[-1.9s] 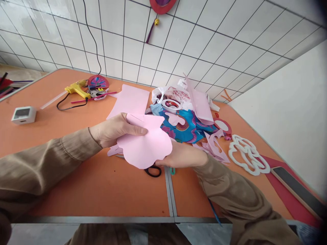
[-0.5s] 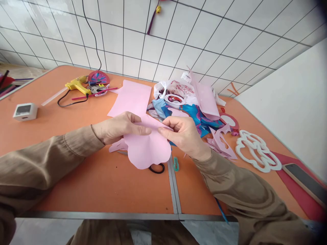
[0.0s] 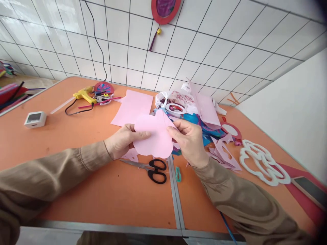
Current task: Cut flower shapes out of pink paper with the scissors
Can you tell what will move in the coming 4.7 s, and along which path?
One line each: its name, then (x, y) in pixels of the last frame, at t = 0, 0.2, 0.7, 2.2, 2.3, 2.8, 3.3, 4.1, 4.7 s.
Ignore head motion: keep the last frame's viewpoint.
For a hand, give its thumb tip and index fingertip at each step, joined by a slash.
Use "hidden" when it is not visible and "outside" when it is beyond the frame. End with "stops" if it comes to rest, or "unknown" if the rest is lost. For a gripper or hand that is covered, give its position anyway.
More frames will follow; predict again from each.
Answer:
pink paper flower cutout: (154, 135) (152, 136) (152, 136) (153, 138) (153, 138) (152, 143) (154, 139) (151, 144) (148, 128)
left hand: (156, 133)/(154, 133) (157, 133)/(156, 133) (155, 134)/(153, 132) (154, 135)/(154, 133) (154, 136)/(153, 133) (155, 140)/(150, 143) (134, 111)/(147, 135) (157, 141)/(157, 137) (151, 126)/(151, 121)
right hand: (166, 127)/(170, 135) (165, 128)/(169, 136) (178, 118)/(172, 134) (168, 126)/(172, 139) (166, 130)/(171, 138) (158, 138)/(165, 142) (161, 134)/(166, 139) (156, 138)/(166, 144) (159, 135)/(162, 140)

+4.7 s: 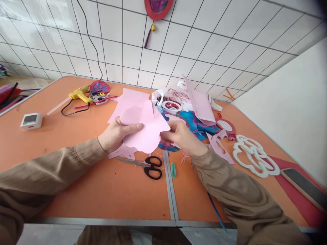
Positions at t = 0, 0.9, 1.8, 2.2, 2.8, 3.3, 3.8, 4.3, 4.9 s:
pink paper flower cutout: (143, 127) (129, 104) (133, 109) (130, 109) (130, 114) (133, 111) stops
black-handled scissors: (143, 164) (153, 169) (203, 126) (197, 133) (185, 137) (171, 116) stops
left hand: (146, 125)/(146, 120) (129, 98)/(127, 93) (134, 105)/(133, 100) (132, 106)/(132, 100) (132, 112)/(134, 103) (136, 106)/(135, 106) (136, 109)/(136, 108) stops
right hand: (154, 133)/(157, 138) (163, 159)/(145, 159) (216, 151)/(186, 135) (219, 150)/(187, 142) (202, 150)/(181, 146) (190, 132)/(165, 130) (180, 135)/(165, 133) (176, 137)/(165, 133) (176, 135)/(165, 132)

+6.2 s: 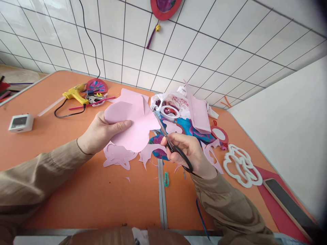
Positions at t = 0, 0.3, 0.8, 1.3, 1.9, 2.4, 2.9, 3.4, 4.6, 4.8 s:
right hand: (169, 154)/(162, 146) (168, 157)/(163, 147) (176, 160)/(165, 151) (175, 159)/(164, 149) (174, 156)/(163, 148) (171, 156)/(163, 147) (169, 158)/(165, 148) (174, 156)/(165, 149) (173, 161)/(166, 150) (170, 161)/(166, 151)

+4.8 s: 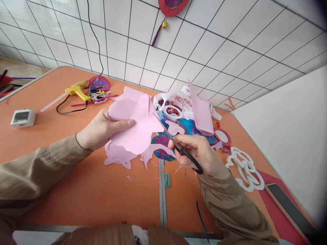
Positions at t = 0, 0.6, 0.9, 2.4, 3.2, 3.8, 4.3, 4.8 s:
pink paper flower cutout: (135, 125) (135, 125) (135, 125) (134, 128) (134, 128) (134, 128) (135, 129) (138, 134)
left hand: (137, 122)/(136, 118) (138, 122)/(137, 118) (138, 122)/(138, 118) (138, 125)/(138, 121) (137, 125)/(138, 122) (138, 126)/(138, 123) (140, 127)/(139, 123) (142, 131)/(142, 128)
right hand: (173, 162)/(169, 151) (175, 162)/(170, 152) (175, 162)/(171, 152) (178, 165)/(174, 154) (178, 166)/(173, 154) (177, 164)/(173, 154) (184, 166)/(171, 156) (180, 167)/(170, 157)

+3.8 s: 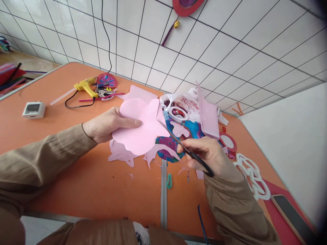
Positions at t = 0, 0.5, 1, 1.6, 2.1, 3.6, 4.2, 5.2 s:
pink paper flower cutout: (141, 126) (142, 127) (144, 132) stops
left hand: (145, 124)/(145, 121) (147, 125)/(146, 121) (149, 129)/(148, 126) (149, 128)/(149, 125) (149, 129)/(150, 125) (149, 131)/(149, 127) (148, 130)/(148, 125) (150, 130)/(151, 128)
right hand: (182, 164)/(178, 154) (190, 167)/(175, 156) (186, 167)/(174, 158) (182, 168)/(173, 156) (181, 169)/(174, 155) (188, 168)/(173, 157) (182, 169)/(174, 156) (179, 166)/(174, 156)

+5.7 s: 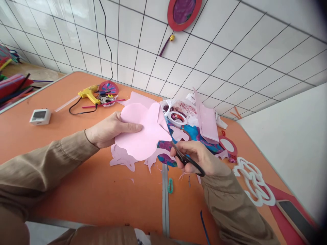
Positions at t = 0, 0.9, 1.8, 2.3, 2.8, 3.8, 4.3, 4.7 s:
pink paper flower cutout: (142, 131) (159, 138) (162, 153) (162, 160) (161, 160) (160, 160) (159, 157) (158, 152)
black-handled scissors: (178, 152) (141, 182) (139, 186) stops
left hand: (146, 127)/(146, 123) (166, 139)/(161, 130) (168, 154)/(168, 145) (170, 160)/(167, 154) (171, 161)/(170, 153) (168, 158)/(166, 149) (167, 153)/(165, 145) (165, 149)/(164, 140)
right hand: (185, 171)/(172, 158) (148, 183)/(144, 178) (186, 133)/(173, 139) (168, 153)/(180, 155) (167, 150)/(180, 153) (173, 151)/(186, 160) (177, 153)/(181, 158) (184, 140)/(182, 149)

